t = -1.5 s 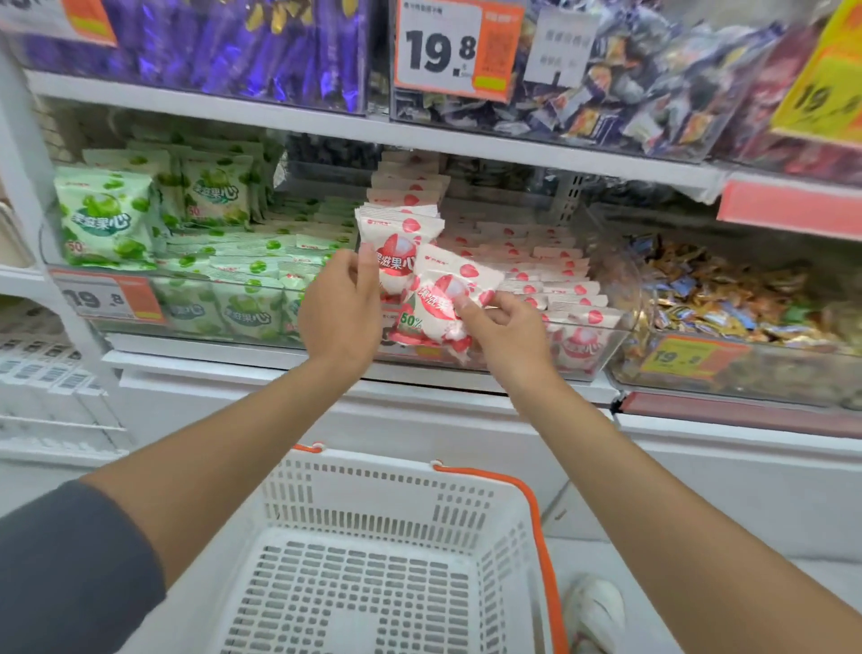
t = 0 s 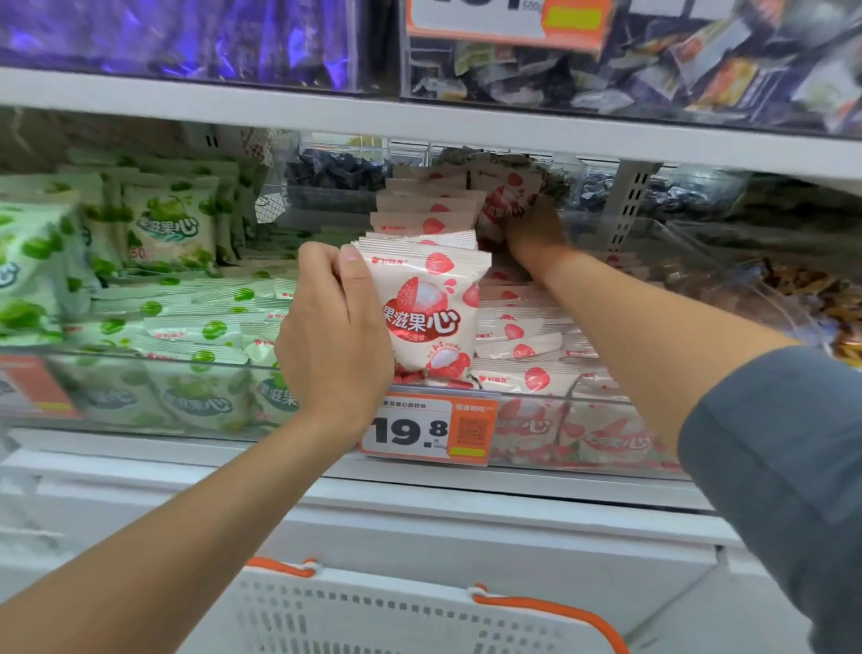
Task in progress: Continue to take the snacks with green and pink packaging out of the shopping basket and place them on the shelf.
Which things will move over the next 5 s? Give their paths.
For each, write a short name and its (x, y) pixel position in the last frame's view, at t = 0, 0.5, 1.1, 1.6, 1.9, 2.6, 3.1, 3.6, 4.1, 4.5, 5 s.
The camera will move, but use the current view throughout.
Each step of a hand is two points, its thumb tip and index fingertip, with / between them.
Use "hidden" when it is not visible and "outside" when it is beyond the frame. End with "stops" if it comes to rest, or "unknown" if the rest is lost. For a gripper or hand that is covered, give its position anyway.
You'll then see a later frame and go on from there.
pink and white snack packet: (419, 312) (418, 313) (418, 311) (419, 310) (419, 310) (421, 309) (422, 305) (395, 303) (415, 305) (412, 303) (414, 290)
left hand: (337, 249)/(346, 282) (336, 252)/(348, 283) (333, 250)/(345, 283) (332, 251)/(344, 283) (332, 250)/(344, 279) (333, 260)/(358, 277) (386, 256)/(374, 229) (300, 285)/(277, 233) (341, 291)/(348, 256) (391, 288)/(353, 235) (389, 305)/(364, 237)
right hand: (500, 212)/(519, 205) (516, 209)/(536, 196) (517, 228)/(528, 191) (524, 241)/(534, 194) (495, 171)/(480, 204) (530, 209)/(507, 229) (434, 263)/(477, 264) (415, 297)/(462, 201) (436, 282)/(479, 237) (432, 293)/(490, 262) (441, 306)/(471, 251)

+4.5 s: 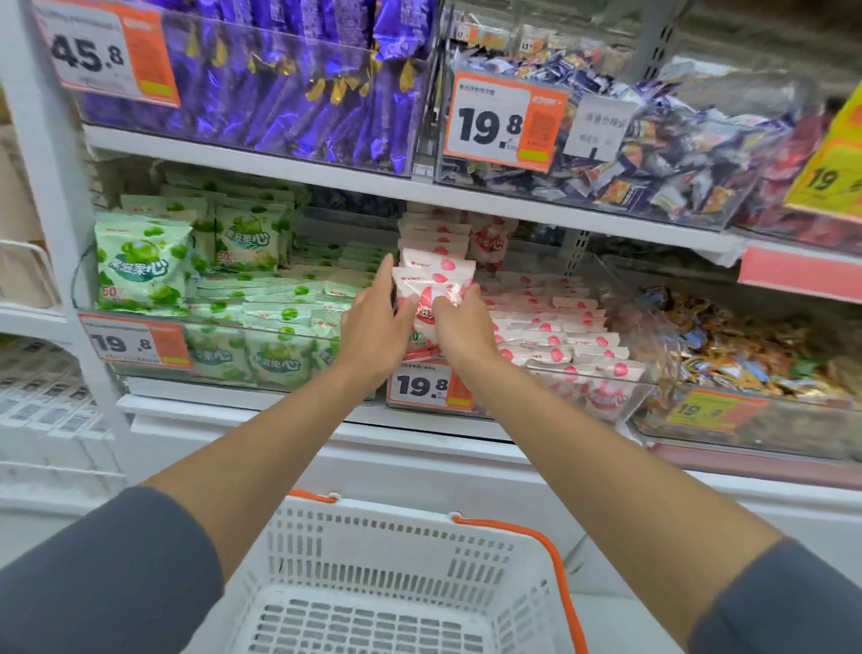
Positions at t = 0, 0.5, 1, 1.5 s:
left hand: (417, 294)/(391, 257) (415, 305)/(401, 261) (417, 315)/(411, 270) (416, 332)/(406, 267)
right hand: (442, 299)/(478, 280) (448, 307)/(468, 274) (441, 329)/(474, 282) (436, 336)/(436, 299)

